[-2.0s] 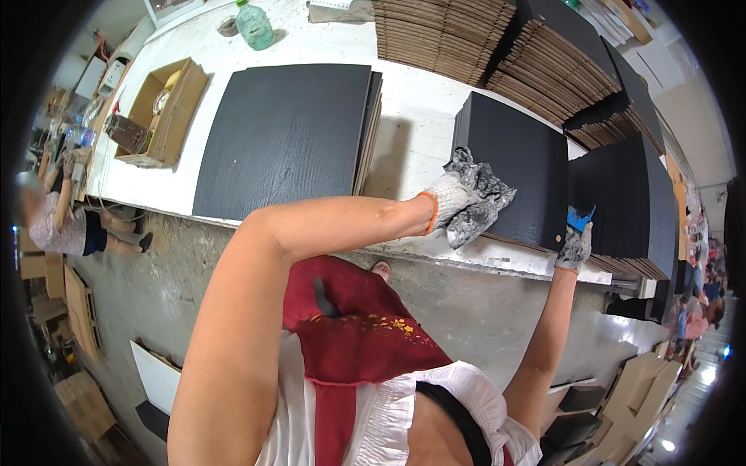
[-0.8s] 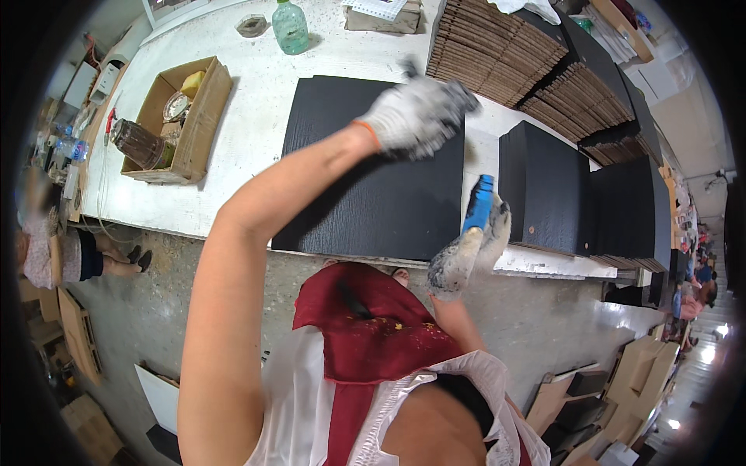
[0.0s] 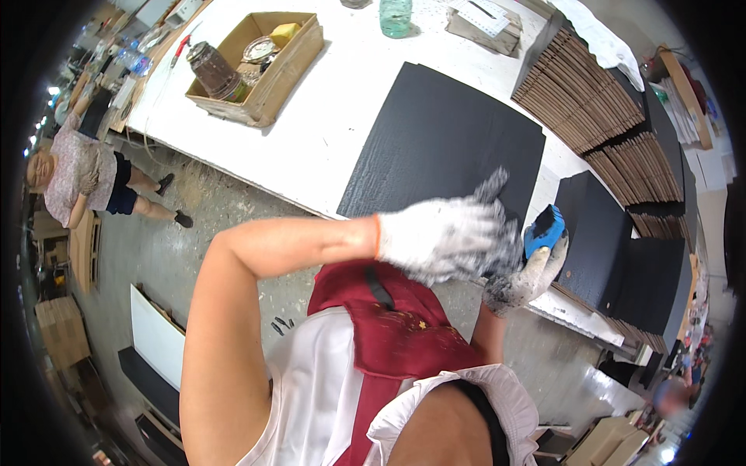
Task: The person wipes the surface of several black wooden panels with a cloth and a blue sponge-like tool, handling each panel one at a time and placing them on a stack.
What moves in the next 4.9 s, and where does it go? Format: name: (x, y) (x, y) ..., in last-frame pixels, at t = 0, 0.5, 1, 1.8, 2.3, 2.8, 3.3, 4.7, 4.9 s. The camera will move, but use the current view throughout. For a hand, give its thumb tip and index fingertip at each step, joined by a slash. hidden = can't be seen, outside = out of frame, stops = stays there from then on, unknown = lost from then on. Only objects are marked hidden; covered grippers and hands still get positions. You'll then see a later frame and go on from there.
stained grey cloth: (494, 233) (469, 215) (487, 257) (490, 220) (494, 211) (478, 211) (474, 202) hidden (476, 195)
blue sponge-like tool: (544, 231) (544, 220) (329, 218) (434, 94) (427, 93) stops
left hand: (460, 246)/(492, 225) (431, 244)/(473, 217) (459, 257)/(482, 246) (465, 256)/(482, 251) (474, 247)/(495, 245) (467, 255)/(479, 245) (466, 260)/(487, 243) unknown
right hand: (544, 248)/(560, 232) (551, 234)/(559, 211) (360, 231)/(334, 213) (443, 102)/(437, 85) (438, 104)/(441, 86) stops

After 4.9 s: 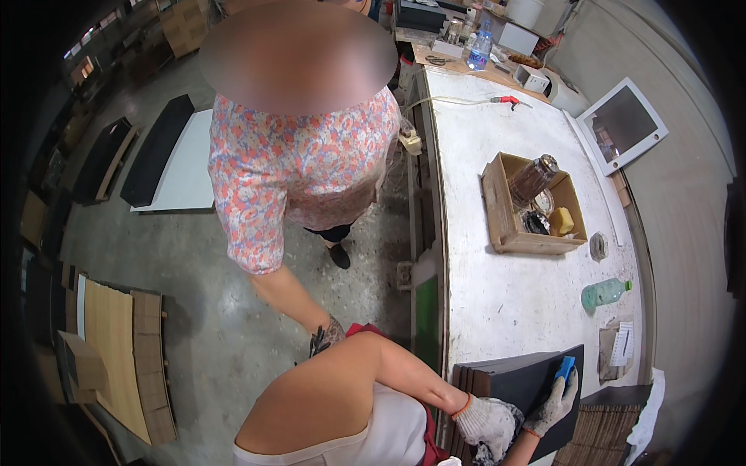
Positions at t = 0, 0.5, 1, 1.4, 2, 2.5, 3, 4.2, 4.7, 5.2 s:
stained grey cloth: (506, 429) (504, 427) (497, 443) (533, 408) (462, 396) stops
blue sponge-like tool: (565, 368) (565, 368) (566, 368) (570, 368) (578, 367) (574, 353) (571, 340) (582, 334) (583, 331) (566, 344)
left hand: (481, 452)/(491, 457) (488, 453)/(496, 455) (483, 451)/(492, 459) (511, 402)/(536, 392) (379, 299)/(389, 287) (307, 351)/(312, 345) (294, 442)/(296, 436) outside/(350, 462) outside/(344, 457) (303, 432)/(303, 425)

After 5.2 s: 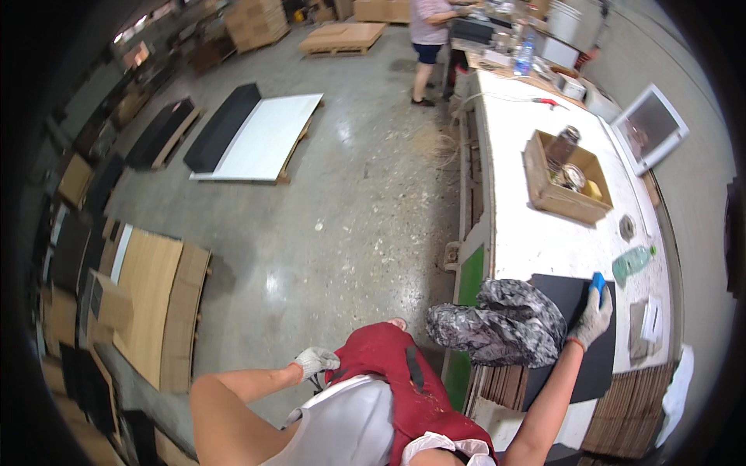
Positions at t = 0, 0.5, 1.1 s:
left hand: (338, 366)/(339, 362) (333, 365)/(335, 358) (313, 375)/(314, 381)

